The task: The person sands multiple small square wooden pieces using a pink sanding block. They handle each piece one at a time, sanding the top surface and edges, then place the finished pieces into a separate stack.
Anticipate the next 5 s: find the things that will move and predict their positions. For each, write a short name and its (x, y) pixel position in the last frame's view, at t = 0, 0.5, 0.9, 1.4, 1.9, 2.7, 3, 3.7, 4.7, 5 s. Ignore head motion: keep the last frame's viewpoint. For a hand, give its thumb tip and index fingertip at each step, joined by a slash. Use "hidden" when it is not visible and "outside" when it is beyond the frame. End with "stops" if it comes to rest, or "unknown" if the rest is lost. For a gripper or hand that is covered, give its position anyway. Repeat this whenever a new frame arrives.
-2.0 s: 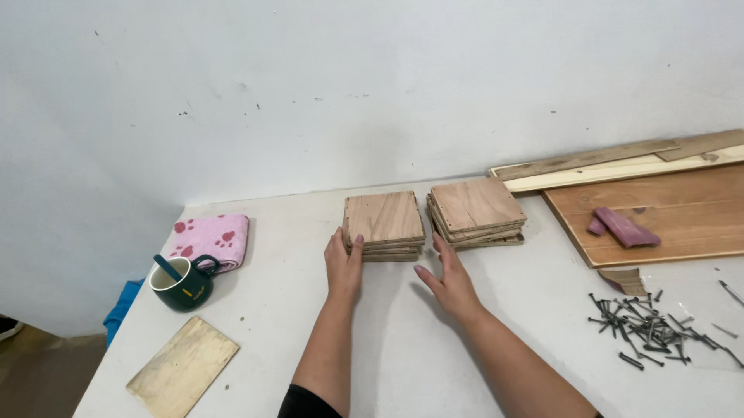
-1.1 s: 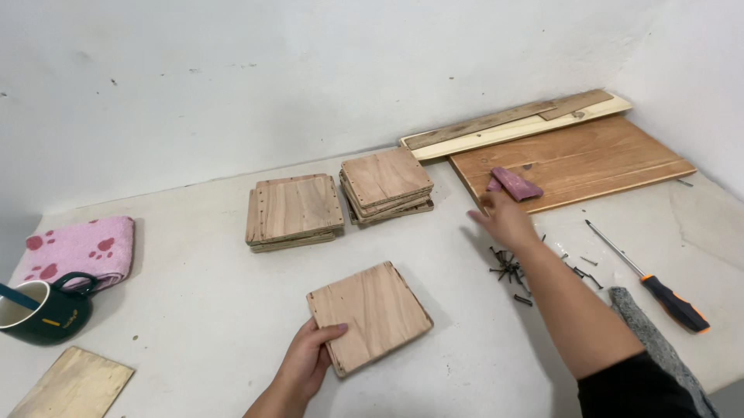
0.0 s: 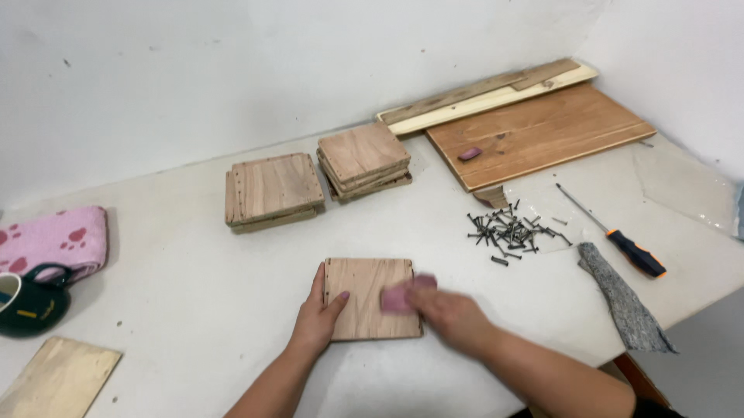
small square plywood piece: (372, 298) (372, 299) (379, 311) (377, 310) (378, 310) (380, 318) (380, 316) (378, 320) (378, 313) (369, 288)
pink sanding block: (407, 295) (407, 279) (418, 339) (394, 336) (410, 354) (403, 349) (405, 359) (417, 333) (416, 374) (436, 316)
left hand: (344, 292)/(321, 264) (345, 290)/(326, 261) (344, 293)/(329, 269) (357, 299)/(340, 287) (359, 300)/(343, 285) (362, 307)/(347, 286) (360, 308)/(349, 285) (364, 308)/(345, 285) (356, 303)/(349, 286) (346, 288)/(338, 280)
right hand: (420, 313)/(405, 294) (425, 290)/(413, 277) (441, 355)/(426, 342) (416, 343)/(402, 326) (436, 360)/(427, 353) (430, 357)/(423, 352) (436, 373)/(421, 347) (444, 335)/(438, 330) (439, 389)/(429, 379) (464, 317)/(458, 301)

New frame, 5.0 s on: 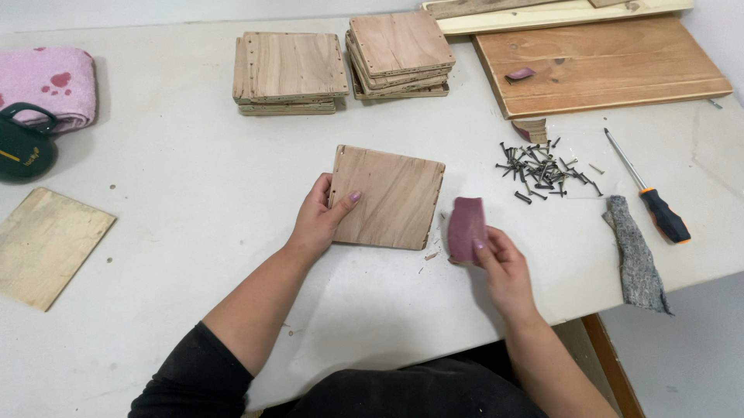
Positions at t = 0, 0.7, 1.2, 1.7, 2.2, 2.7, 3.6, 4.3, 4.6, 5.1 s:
small square plywood piece: (385, 197) (385, 191) (389, 192) (387, 184) (405, 222) (397, 214) (394, 217) (399, 214) (398, 214) (393, 215)
pink sanding block: (466, 230) (441, 221) (460, 194) (465, 182) (462, 220) (453, 220) (390, 227) (387, 236) (381, 241) (431, 210)
left hand: (362, 192)/(353, 184) (370, 204)/(357, 183) (377, 207)/(364, 187) (370, 196)/(355, 172) (379, 214)/(383, 203) (368, 207)/(374, 193) (366, 193)/(367, 196) (360, 193)/(365, 212) (361, 192)/(357, 217) (360, 187)/(366, 211)
right hand: (476, 244)/(472, 228) (449, 236)/(443, 219) (470, 209)/(467, 190) (476, 201)/(474, 181) (467, 239)/(469, 219) (459, 239)/(454, 224) (389, 248)/(376, 230) (381, 295)/(374, 244) (368, 306)/(370, 243) (395, 241)/(429, 201)

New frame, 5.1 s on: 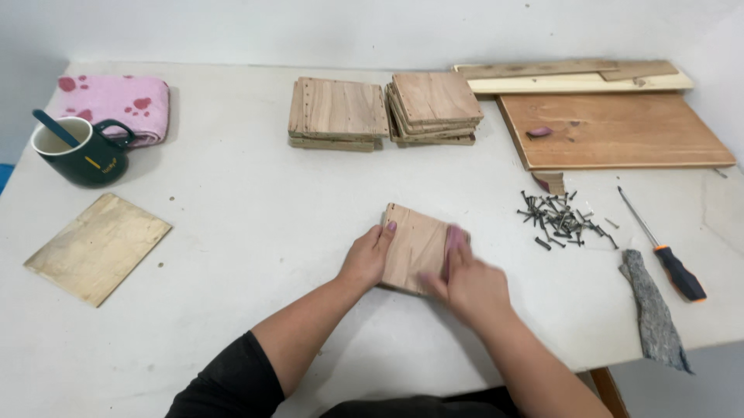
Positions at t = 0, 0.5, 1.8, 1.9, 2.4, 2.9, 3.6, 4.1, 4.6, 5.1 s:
small square plywood piece: (417, 250) (422, 251) (408, 255) (408, 254) (409, 252) (407, 255) (401, 257) (404, 222) (403, 241) (417, 231)
pink sanding block: (456, 247) (432, 247) (460, 256) (460, 259) (460, 291) (459, 321) (401, 230) (378, 222) (439, 217) (478, 194)
left hand: (390, 220)/(391, 244) (399, 232)/(389, 244) (443, 311)/(436, 248) (442, 310)/(434, 247) (441, 307)/(434, 246) (443, 307)/(433, 243) (404, 324)/(401, 283) (416, 348)/(406, 301) (379, 242)/(353, 218) (400, 241)/(398, 220)
right hand: (421, 273)/(454, 239) (401, 295)/(427, 245) (469, 269)/(459, 245) (470, 272)/(458, 249) (459, 303)/(452, 280) (462, 333)/(449, 310) (405, 254)/(390, 220) (384, 243)/(366, 220) (442, 234)/(439, 221) (481, 212)/(478, 189)

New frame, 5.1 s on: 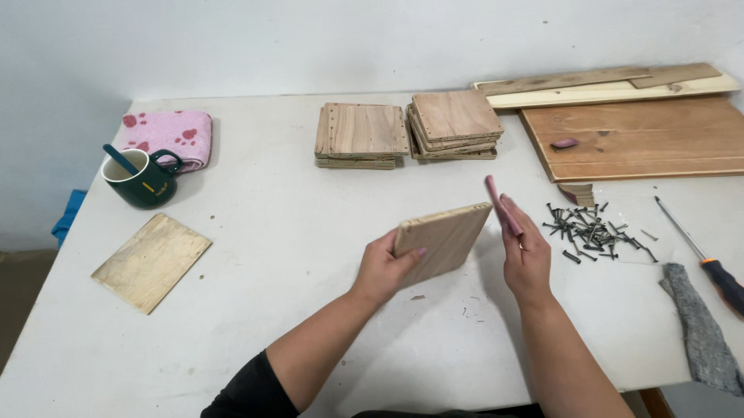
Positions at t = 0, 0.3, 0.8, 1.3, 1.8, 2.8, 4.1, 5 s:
small square plywood piece: (442, 244) (443, 240) (447, 255) (453, 249) (451, 251) (453, 252) (476, 270) (463, 292)
pink sanding block: (502, 207) (424, 252) (481, 215) (452, 233) (541, 215) (482, 230) (533, 247) (444, 280)
left hand: (424, 254)/(422, 233) (428, 262)/(426, 258) (441, 271)/(446, 252) (440, 271)/(444, 253) (437, 274)/(439, 257) (439, 271)/(442, 254) (426, 255)/(392, 205) (444, 310)/(457, 289)
right hand: (506, 224)/(502, 201) (427, 286)/(416, 250) (484, 239)/(479, 212) (458, 258)/(447, 235) (560, 236)/(536, 209) (468, 261)/(467, 231) (523, 253)/(515, 241) (452, 312)/(439, 287)

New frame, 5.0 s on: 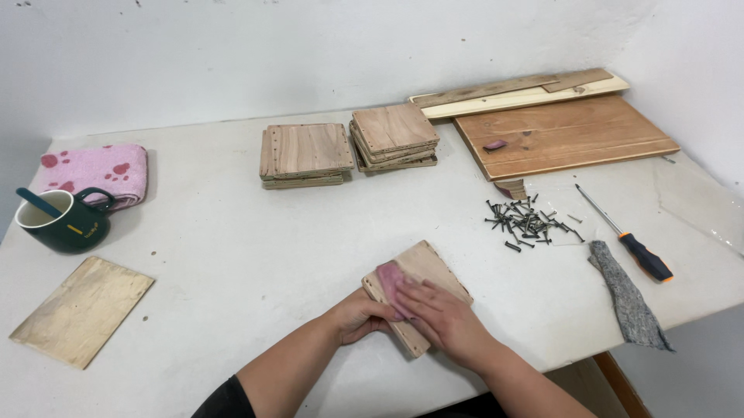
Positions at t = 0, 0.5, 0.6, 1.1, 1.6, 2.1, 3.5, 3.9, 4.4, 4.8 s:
pink sanding block: (396, 288) (429, 247) (390, 277) (426, 241) (370, 284) (434, 281) (369, 333) (396, 303) (427, 255) (413, 272)
left hand: (401, 318)/(412, 296) (406, 319)/(411, 286) (407, 323)/(411, 288) (406, 322)/(413, 286) (407, 323)/(410, 291) (385, 273)/(401, 275) (384, 258)/(409, 272) (376, 262)/(403, 274) (376, 258)/(402, 274) (369, 254)/(402, 269)
right hand: (407, 318)/(392, 296) (432, 268)/(427, 254) (400, 307)/(387, 284) (428, 263)/(422, 244) (389, 309)/(370, 290) (439, 308)/(429, 283) (396, 340)/(383, 324) (426, 325)/(405, 312) (448, 271)/(436, 258) (434, 295)/(423, 280)

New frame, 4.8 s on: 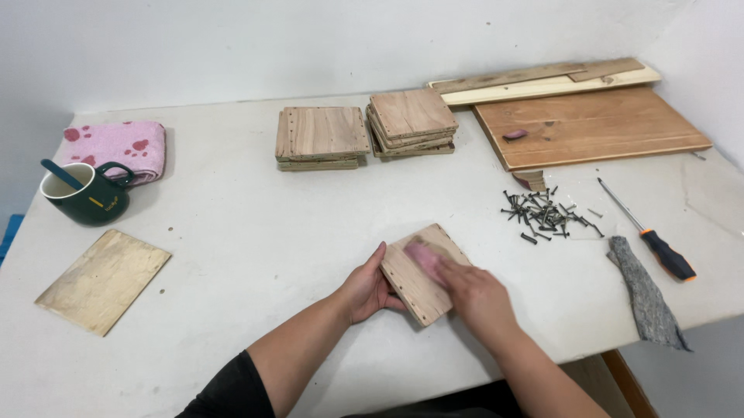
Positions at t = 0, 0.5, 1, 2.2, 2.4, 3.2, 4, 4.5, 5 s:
small square plywood piece: (429, 273) (431, 233) (403, 242) (405, 245) (403, 243) (411, 251) (411, 250) (403, 230) (405, 247)
pink sanding block: (427, 260) (475, 249) (441, 240) (443, 228) (450, 226) (427, 230) (426, 235) (456, 219) (491, 196)
left hand: (384, 240)/(416, 256) (412, 276)/(408, 234) (395, 260)/(393, 243) (398, 262)/(397, 247) (397, 260)/(395, 245) (407, 269)/(408, 248) (406, 267)/(407, 248) (401, 256)/(399, 224) (395, 258)/(393, 245)
right hand: (447, 284)/(437, 268) (489, 252)/(474, 242) (437, 245)/(428, 238) (446, 245)/(438, 249) (459, 241)/(446, 247) (442, 252)/(434, 259) (442, 258)/(438, 262) (463, 223)/(456, 203) (505, 213)/(501, 206)

